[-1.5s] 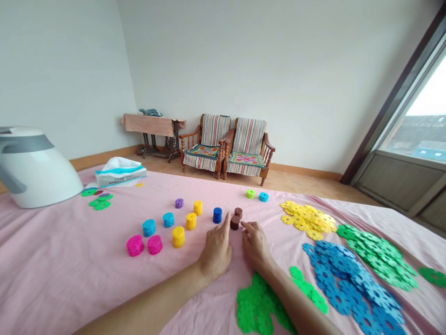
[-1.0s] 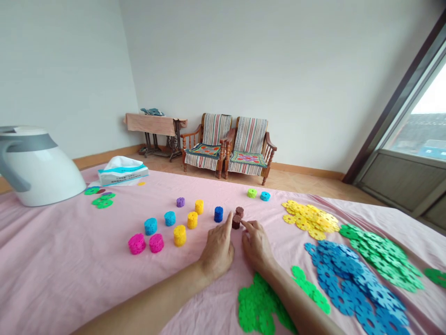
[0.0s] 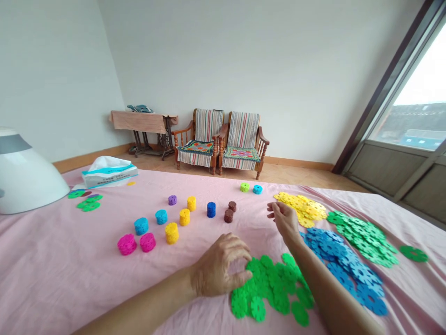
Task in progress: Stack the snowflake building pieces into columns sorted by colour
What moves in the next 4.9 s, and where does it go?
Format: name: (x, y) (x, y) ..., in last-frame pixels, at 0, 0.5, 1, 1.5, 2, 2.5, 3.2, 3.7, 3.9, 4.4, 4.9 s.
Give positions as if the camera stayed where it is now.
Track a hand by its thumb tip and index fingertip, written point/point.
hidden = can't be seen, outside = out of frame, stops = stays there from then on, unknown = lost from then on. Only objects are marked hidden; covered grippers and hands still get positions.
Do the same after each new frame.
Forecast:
pile of small green snowflake pieces: (272, 286) (286, 285) (268, 272) (241, 264) (235, 268) (224, 282) stops
green snowflake piece: hidden hidden hidden hidden hidden hidden hidden hidden (238, 263) (238, 241) (239, 246)
left hand: (251, 277)/(256, 263) (278, 296)/(280, 258) outside/(338, 296) (283, 291)/(282, 286) (248, 285)/(254, 283) (198, 249)/(205, 251) (196, 263)/(207, 265) (198, 261)/(207, 265) stops
right hand: (272, 205)/(267, 207) (282, 205)/(277, 207) (302, 198)/(295, 200) (285, 208)/(279, 210) (254, 229)/(251, 236) (240, 258)/(229, 249) (242, 264)/(236, 256) (241, 268)/(234, 257) (240, 268)/(234, 260) (241, 237)/(240, 237) (248, 237)/(242, 230)

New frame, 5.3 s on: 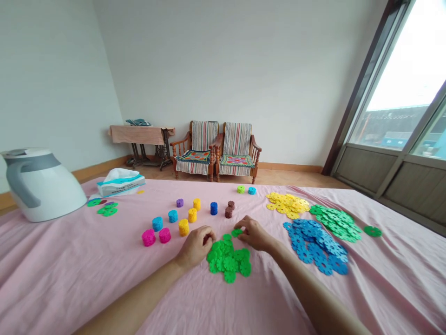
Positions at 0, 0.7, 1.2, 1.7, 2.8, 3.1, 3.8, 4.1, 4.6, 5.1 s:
green snowflake piece: (238, 232) (239, 230) (240, 223) (210, 222) (207, 223) (207, 223) hidden hidden hidden hidden
green snowflake piece: (235, 234) (235, 234) (235, 234) hidden (233, 232) (228, 226) (208, 225) stops
left hand: (209, 240)/(216, 244) (212, 238)/(216, 242) (200, 241)/(209, 243) (188, 249)/(194, 251) stops
right hand: (242, 237)/(234, 230) (242, 238)/(238, 229) (240, 228)/(240, 224) (211, 228)/(211, 222) (239, 235)/(234, 231) (232, 230)/(229, 224) (212, 228)/(211, 223) (212, 228)/(211, 223) (231, 231)/(222, 227) (233, 236)/(225, 231)

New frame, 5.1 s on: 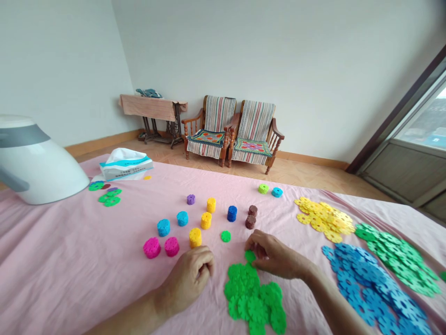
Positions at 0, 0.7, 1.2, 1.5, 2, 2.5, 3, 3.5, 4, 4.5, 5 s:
green snowflake piece: (249, 256) (226, 235) (225, 236) (225, 236) (225, 236) (225, 236) hidden hidden hidden hidden hidden
green snowflake piece: hidden hidden hidden hidden (251, 270) (242, 245) (225, 234) stops
green snowflake piece: hidden hidden hidden hidden hidden hidden hidden hidden (231, 273) (228, 268) (227, 256)
right hand: (261, 262)/(249, 253) (229, 240)/(227, 233) (228, 240)/(225, 234) (241, 246)/(236, 240) (264, 277)/(244, 269) (247, 254)/(243, 245) (227, 240)/(227, 231) (227, 240)/(227, 231) (243, 281)/(228, 270) (231, 278)/(228, 269) (231, 262)/(227, 258)

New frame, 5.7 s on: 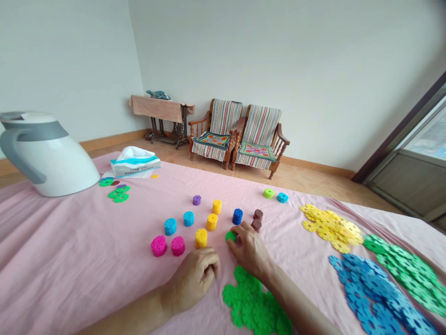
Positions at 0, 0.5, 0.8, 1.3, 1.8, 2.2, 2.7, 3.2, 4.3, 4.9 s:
green snowflake piece: (231, 236) (231, 238) (231, 238) (231, 238) (223, 236) (222, 236) (223, 241) (220, 249) (226, 256) (220, 257)
green snowflake piece: (240, 274) (240, 274) (240, 274) (239, 261) (231, 237) stops
left hand: (207, 272)/(215, 281) (206, 273)/(216, 281) (207, 273)/(217, 280) (207, 272)/(216, 280) (206, 273)/(215, 280) (206, 273)/(216, 280) (206, 272)/(215, 280) (207, 270)/(217, 278) (215, 273)/(231, 266) (221, 256)/(215, 270)
right hand: (233, 239)/(230, 237) (239, 245)/(236, 240) (247, 281)/(239, 268) (245, 267)/(238, 257) (237, 239)/(234, 233) (226, 241)/(224, 233) (226, 234)/(226, 235) (241, 236)/(232, 232) (234, 262)/(227, 256) (226, 268)/(219, 257)

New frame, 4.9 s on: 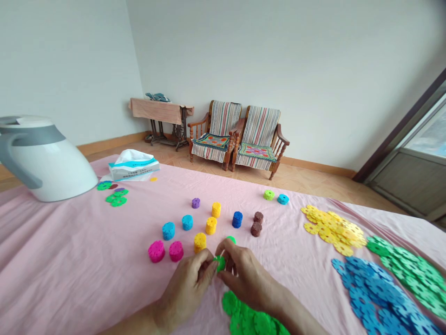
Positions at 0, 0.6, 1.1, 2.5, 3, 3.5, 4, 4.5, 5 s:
green snowflake piece: (220, 263) (225, 244) (231, 239) (231, 241) hidden hidden hidden hidden hidden
green snowflake piece: hidden hidden hidden (239, 277) (231, 241) stops
green snowflake piece: hidden hidden hidden hidden (243, 282) (243, 282) (243, 282) (241, 266) (239, 257)
left hand: (220, 261)/(214, 276) (218, 256)/(215, 266) (221, 263)/(215, 276) stops
right hand: (226, 275)/(218, 263) (226, 253)/(224, 242) (232, 244)/(231, 236) (249, 284)/(237, 271) (233, 247)/(232, 238) (235, 247)/(233, 236) (254, 302)/(240, 280) (250, 276)/(239, 264) (245, 264)/(238, 253)

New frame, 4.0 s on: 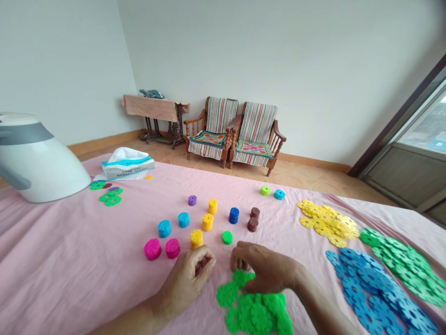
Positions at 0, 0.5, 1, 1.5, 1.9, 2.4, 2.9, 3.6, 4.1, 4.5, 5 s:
green snowflake piece: (239, 276) (237, 261) (235, 253) (227, 234) (227, 235) (227, 235) (226, 235) (226, 235) (226, 235) hidden hidden
green snowflake piece: hidden hidden (237, 267) (237, 267) (237, 267) (237, 267) (237, 266) (223, 263) (216, 257) (228, 235) (227, 236)
left hand: (217, 261)/(211, 272) (215, 260)/(212, 272) (215, 260)/(211, 272) (216, 260)/(212, 273) (216, 260)/(211, 274) (215, 260)/(211, 273) (216, 260)/(211, 272) (219, 261)/(218, 266) (215, 252)/(213, 261) (217, 258)/(213, 266) (216, 260)/(214, 269)
right hand: (250, 295)/(236, 274) (246, 270)/(235, 259) (241, 259)/(234, 249) (228, 239)/(229, 232) (229, 240)/(229, 233) (231, 240)/(231, 234) (246, 272)/(236, 264) (232, 264)/(226, 261) (223, 264)/(216, 252) (231, 238)/(232, 229) (230, 240)/(230, 231)

